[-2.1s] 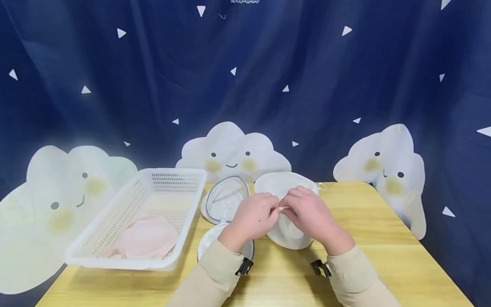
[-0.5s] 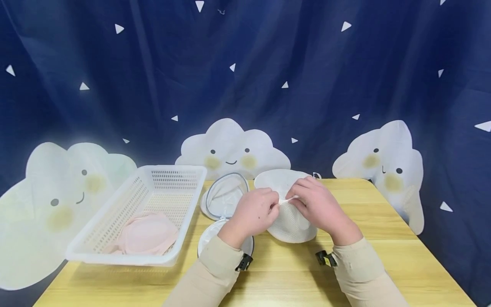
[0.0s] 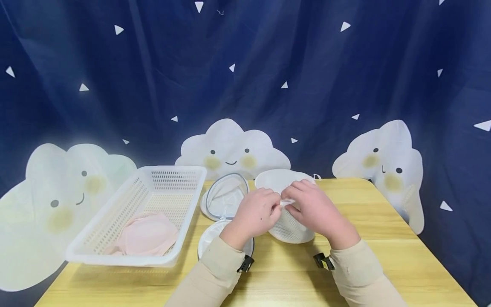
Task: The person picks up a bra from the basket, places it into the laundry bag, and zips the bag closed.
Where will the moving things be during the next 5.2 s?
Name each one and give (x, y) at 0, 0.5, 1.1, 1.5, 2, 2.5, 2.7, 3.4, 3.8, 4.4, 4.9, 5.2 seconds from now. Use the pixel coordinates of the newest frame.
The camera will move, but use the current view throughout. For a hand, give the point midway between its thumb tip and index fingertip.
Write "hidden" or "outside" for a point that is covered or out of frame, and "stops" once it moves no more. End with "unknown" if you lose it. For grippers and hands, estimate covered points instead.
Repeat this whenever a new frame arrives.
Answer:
left hand: (274, 209) (273, 208) (272, 206) (271, 206) (266, 204) (264, 203) (267, 204) (271, 207) (271, 207) (271, 207) (267, 204) (264, 203)

